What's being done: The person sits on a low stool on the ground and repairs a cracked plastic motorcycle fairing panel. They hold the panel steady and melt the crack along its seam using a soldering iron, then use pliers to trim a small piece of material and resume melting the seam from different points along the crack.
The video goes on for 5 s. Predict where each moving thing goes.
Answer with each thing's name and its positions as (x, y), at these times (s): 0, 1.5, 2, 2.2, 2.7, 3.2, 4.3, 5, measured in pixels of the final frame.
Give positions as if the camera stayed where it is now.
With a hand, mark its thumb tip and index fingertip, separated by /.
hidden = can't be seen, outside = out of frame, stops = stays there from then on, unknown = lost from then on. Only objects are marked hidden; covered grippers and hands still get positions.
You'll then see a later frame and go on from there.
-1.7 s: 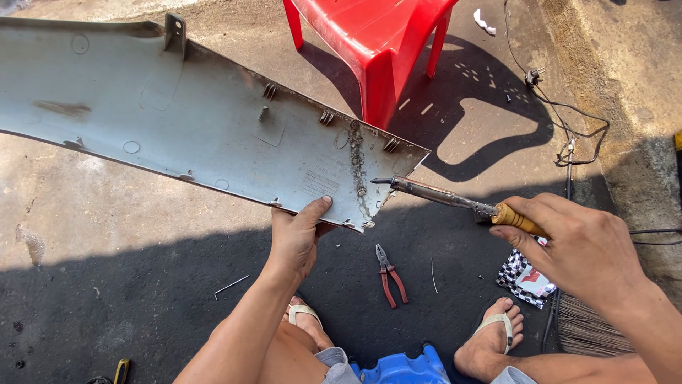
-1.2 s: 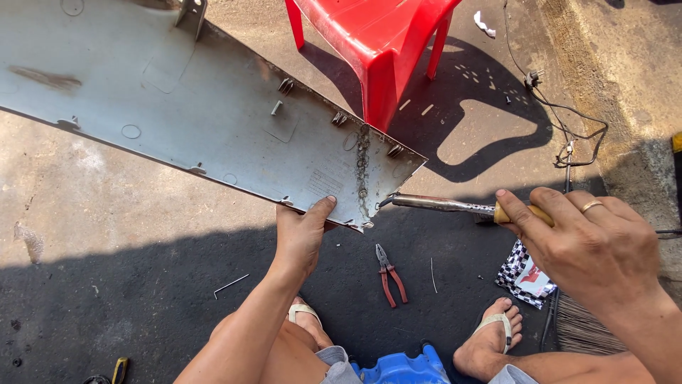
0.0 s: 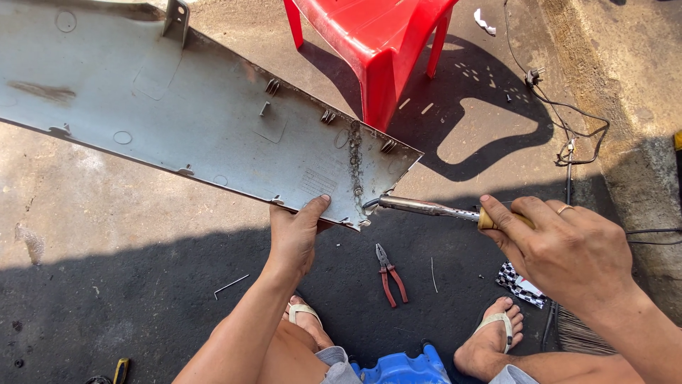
soldering iron with wooden handle: (458, 213) (463, 220) (466, 220) (464, 220) (464, 221) (458, 222) (463, 229) (465, 230)
right hand: (495, 225)/(496, 198) (500, 238)/(506, 206) (506, 239)/(512, 206) (501, 237)/(509, 206) (504, 240)/(511, 207) (501, 234)/(505, 208) (496, 249)/(512, 225) (499, 251)/(515, 224)

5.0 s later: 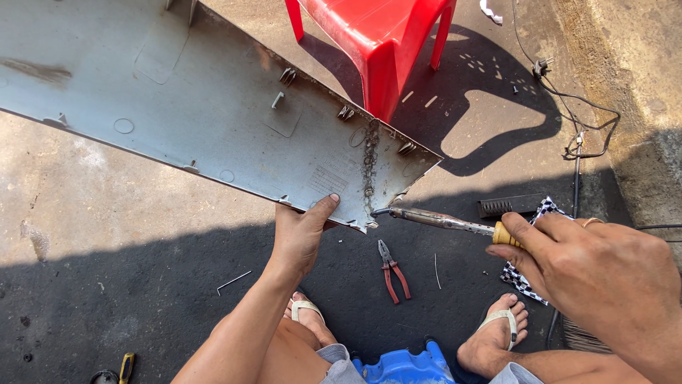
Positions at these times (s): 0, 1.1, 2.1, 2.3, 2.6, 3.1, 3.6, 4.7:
gray plastic fairing panel: (190, 92) (190, 90) (190, 92) (190, 94) (190, 93) (195, 92) (200, 93) (210, 102)
right hand: (507, 249)/(523, 221) (510, 250)/(522, 214) (511, 239)/(524, 210) (507, 237)/(514, 207) (515, 248)/(526, 211) (510, 245)/(520, 215) (512, 238)/(521, 206) (518, 247)/(527, 213)

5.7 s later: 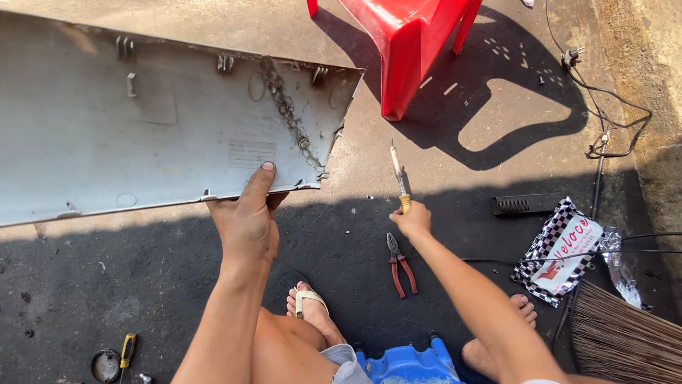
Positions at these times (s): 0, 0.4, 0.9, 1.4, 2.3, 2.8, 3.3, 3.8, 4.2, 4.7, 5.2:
gray plastic fairing panel: (96, 123) (87, 105) (89, 102) (147, 84) (160, 116) (203, 93) (227, 92) (227, 91) (217, 99) stops
soldering iron with wooden handle: (403, 190) (396, 182) (429, 177) (414, 139) (461, 165) (541, 245) (535, 247) (535, 242) (528, 247) stops
left hand: (270, 168)/(234, 164) (288, 170)/(250, 152) (295, 170)/(270, 157) (344, 181)/(321, 167) (364, 198)/(338, 194) (356, 207)/(345, 191) (363, 209)/(344, 196) (364, 208)/(346, 197) (361, 208)/(345, 194) (366, 208)/(352, 193) (366, 209)/(356, 194)
right hand: (390, 218)/(397, 213) (381, 205)/(388, 205) (397, 197)/(409, 197) (395, 213)/(406, 205) (463, 228)/(486, 223) (605, 272)/(611, 240) (589, 268)/(594, 235) (589, 269)/(595, 236) (581, 295)/(582, 256) (590, 275)/(584, 241) (590, 275)/(585, 243)

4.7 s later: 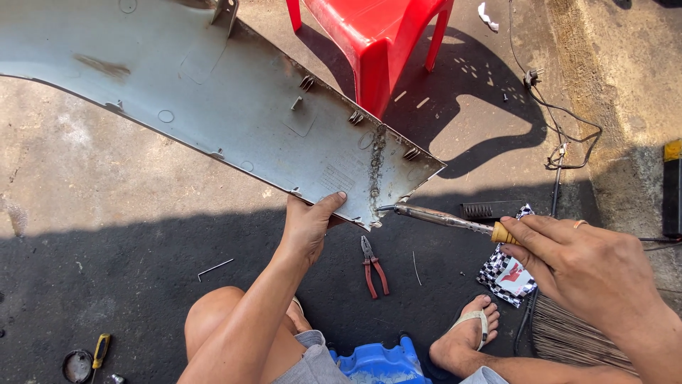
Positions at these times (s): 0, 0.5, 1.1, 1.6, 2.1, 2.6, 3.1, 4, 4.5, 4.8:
soldering iron with wooden handle: (472, 226) (471, 226) (469, 228) (468, 228) (469, 226) (469, 226) (466, 225) (460, 225) stops
right hand: (518, 250)/(513, 223) (518, 251)/(515, 225) (516, 250)/(511, 224) (512, 252)/(509, 225) (515, 250)/(511, 223) (511, 251)/(508, 222) (507, 253)/(504, 221) (508, 255)/(497, 217) stops

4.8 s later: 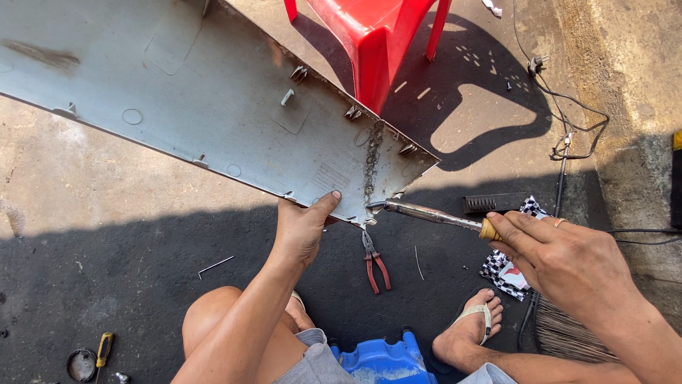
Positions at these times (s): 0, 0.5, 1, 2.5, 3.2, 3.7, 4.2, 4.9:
gray plastic fairing panel: (197, 86) (197, 85) (183, 87) (191, 77) (193, 75) (191, 75) (192, 75) (199, 75)
right hand: (513, 251)/(497, 215) (509, 256)/(497, 216) (505, 256)/(496, 218) (499, 238)/(498, 209) (500, 240)/(498, 211) (498, 241)/(497, 209) (496, 238)/(497, 207) (497, 235)/(496, 205)

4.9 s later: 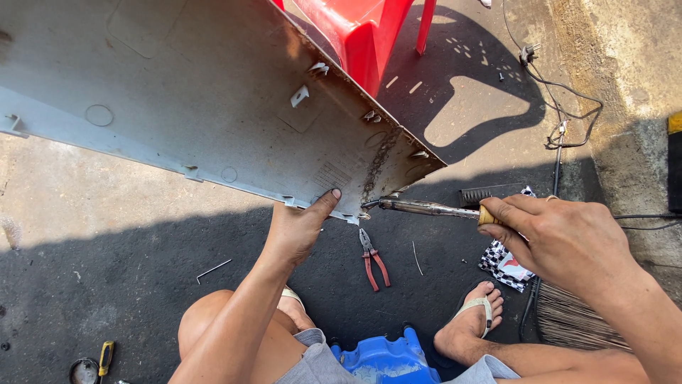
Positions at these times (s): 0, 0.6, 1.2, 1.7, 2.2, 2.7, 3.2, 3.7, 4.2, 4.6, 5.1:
gray plastic fairing panel: (188, 75) (194, 70) (200, 66) (199, 65) (198, 69) (203, 69) (214, 63) (213, 61) (212, 60) (219, 63) (227, 64)
soldering iron with wooden handle: (458, 211) (457, 218) (466, 221) (464, 220) (463, 221) (462, 224) (473, 222) (460, 223) stops
right hand: (494, 228)/(493, 197) (493, 235)/(492, 207) (509, 240)/(510, 213) (502, 238)/(503, 211) (500, 240)/(504, 216) (498, 243)/(503, 223) (512, 246)/(517, 228) (496, 241)/(496, 212) stops

